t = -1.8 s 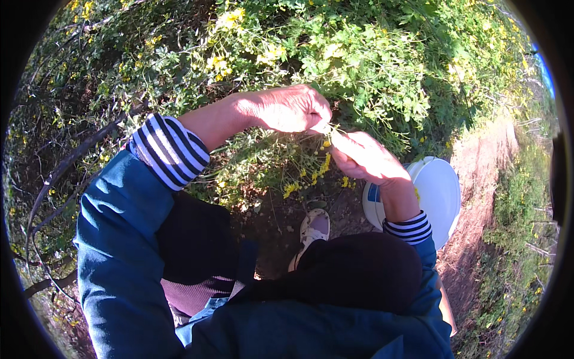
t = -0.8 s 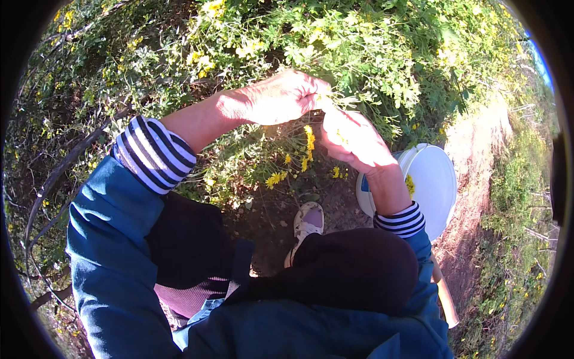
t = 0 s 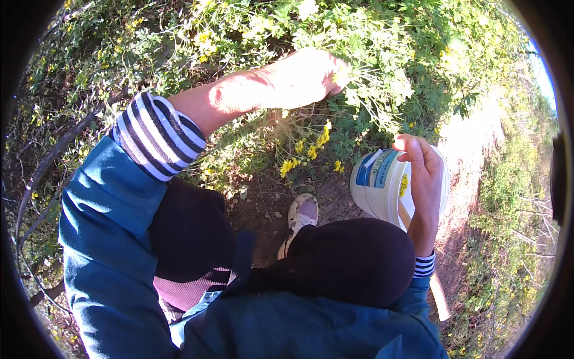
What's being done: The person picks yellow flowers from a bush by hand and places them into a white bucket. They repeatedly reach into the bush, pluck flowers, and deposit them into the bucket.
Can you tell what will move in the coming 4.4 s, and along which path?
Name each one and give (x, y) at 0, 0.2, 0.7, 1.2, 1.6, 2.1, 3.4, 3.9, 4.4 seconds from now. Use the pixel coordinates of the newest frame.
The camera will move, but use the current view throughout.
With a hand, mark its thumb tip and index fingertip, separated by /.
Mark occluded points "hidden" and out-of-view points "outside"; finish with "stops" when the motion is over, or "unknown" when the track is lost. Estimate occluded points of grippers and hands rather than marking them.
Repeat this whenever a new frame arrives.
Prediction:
bunch of yellow flowers: (314, 146) (305, 148) (306, 157) (328, 172) (334, 181) (353, 182) (342, 157) hidden hidden
left hand: (321, 87)/(329, 89) (324, 89)/(329, 89) (323, 88)/(345, 42) (303, 133)/(304, 136) (301, 145)/(311, 147) (304, 134)/(313, 134) (318, 130)/(306, 125) (322, 138)/(314, 131) (327, 151)/(325, 147)
right hand: (410, 146)/(403, 141) (321, 108)/(305, 113) (302, 139)/(292, 148) (329, 152)/(339, 170) (335, 163)/(351, 186) (346, 167)/(345, 186) (343, 138)/(324, 146) (439, 165)/(440, 161) (312, 40)/(305, 35)

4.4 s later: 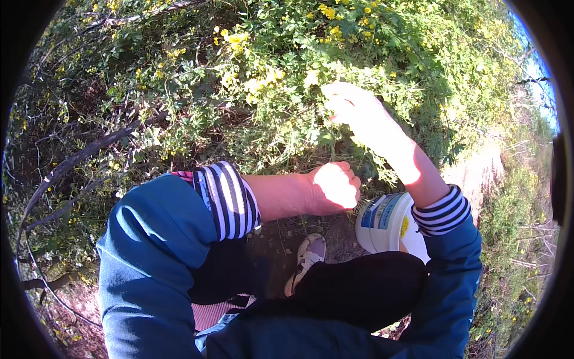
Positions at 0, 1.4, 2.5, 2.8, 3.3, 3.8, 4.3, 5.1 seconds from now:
bunch of yellow flowers: (262, 83) (262, 83) (250, 80) (283, 100) (312, 123) (323, 144) (337, 110) (330, 138)
left hand: (341, 196)/(339, 192) (333, 107)/(333, 116) (256, 98)/(255, 99) (272, 81)/(277, 89) (300, 79)/(303, 83) (308, 87)/(306, 88) (308, 94)/(307, 98) (328, 98)/(330, 102)
right hand: (338, 102)/(331, 95) (321, 123)/(315, 131) (246, 70)/(253, 77) (281, 87)/(277, 96) (306, 106)/(300, 118) (305, 122)/(309, 148) (350, 80)/(326, 100) (321, 114)/(320, 133)

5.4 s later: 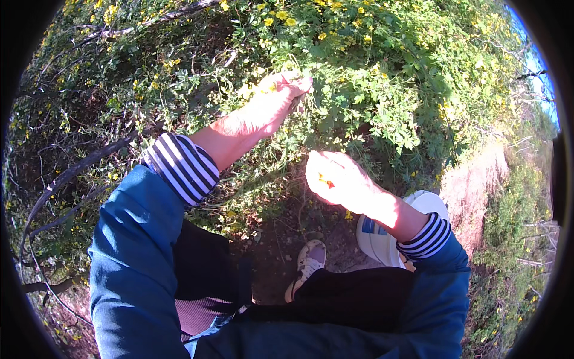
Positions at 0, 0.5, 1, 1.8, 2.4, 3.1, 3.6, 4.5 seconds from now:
bunch of yellow flowers: hidden hidden (306, 126) (310, 152) (322, 134) hidden hidden hidden
left hand: (312, 87)/(313, 83) (311, 97)/(307, 100) (306, 118)/(307, 111) (313, 115)/(314, 121) (295, 94)/(298, 103) (306, 95)/(303, 112) (301, 95)/(299, 106) (304, 115)/(295, 121)
right hand: (311, 171)/(313, 163) (435, 219)/(440, 211) (314, 102)/(321, 115) (302, 128)/(299, 149) (321, 114)/(309, 127) (312, 105)/(309, 112) (409, 188)/(407, 193) (322, 74)/(326, 75)

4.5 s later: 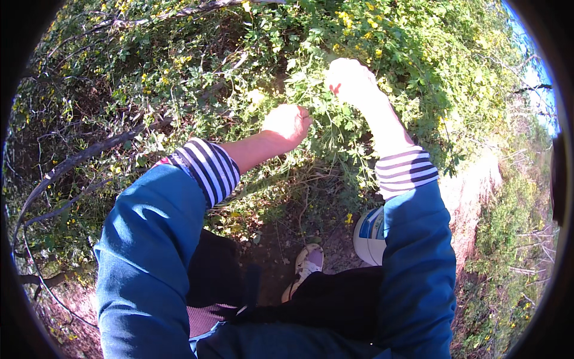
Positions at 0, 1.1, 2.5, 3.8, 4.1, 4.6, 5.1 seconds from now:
left hand: (311, 120)/(302, 126) (331, 146)/(327, 152) (351, 181)/(339, 188) (337, 209)/(343, 198) (319, 211)/(325, 202) (351, 185)/(362, 156) (355, 107)/(359, 103)
right hand: (331, 83)/(334, 83) (342, 156)/(342, 169) (358, 200)/(355, 201) (264, 102)/(262, 95) (254, 94)/(257, 91) (345, 77)/(342, 73) (368, 110)/(368, 104)

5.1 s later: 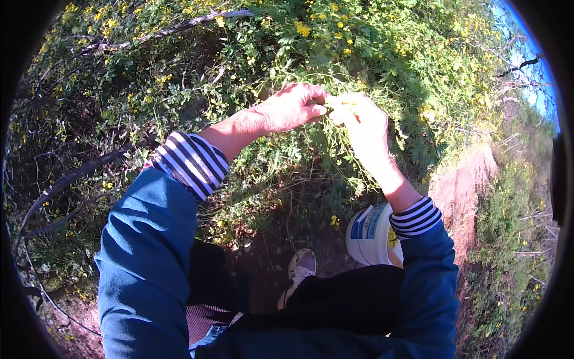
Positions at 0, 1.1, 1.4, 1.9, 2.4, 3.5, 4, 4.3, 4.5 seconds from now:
left hand: (325, 108)/(330, 104) (302, 96)/(299, 99) (310, 99)/(313, 101) (308, 98)/(307, 101) (300, 94)/(303, 99) (327, 122)/(325, 123) (331, 160)/(334, 152) (328, 163)/(330, 156) (334, 146)/(334, 141)
right hand: (338, 109)/(337, 104) (383, 102)/(379, 94) (347, 113)/(339, 105) (361, 105)/(352, 104) (430, 190)/(427, 189) (426, 179)/(424, 174) (266, 84)/(264, 76) (283, 90)/(278, 81) (291, 81)/(287, 75)

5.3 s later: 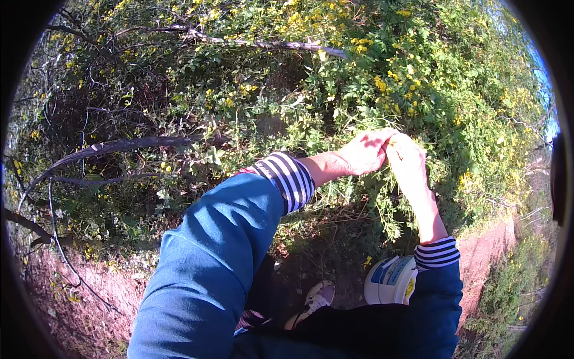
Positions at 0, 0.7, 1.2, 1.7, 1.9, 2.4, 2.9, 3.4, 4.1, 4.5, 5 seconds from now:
green flower sprig: hidden hidden hidden hidden hidden (301, 150) (302, 175) (298, 190) (302, 80) (289, 74) hidden
left hand: (382, 150)/(395, 136) (377, 160)/(385, 160) (347, 215)/(364, 192) (300, 275)/(305, 258) (302, 268)/(307, 254) (286, 130)/(292, 125) (294, 177)/(293, 178) (288, 185)/(282, 185) (292, 81)/(294, 98) (284, 75)/(289, 93) (265, 64)/(269, 73)
right hand: (389, 146)/(390, 143) (403, 164)/(401, 163) (455, 264)/(456, 257) (350, 149)/(346, 143) (294, 115)/(309, 110) (291, 136)/(283, 144) (301, 179)/(303, 191) (359, 220)/(356, 227) (403, 209)/(408, 215) (264, 184)/(265, 172) (275, 133)/(267, 139)

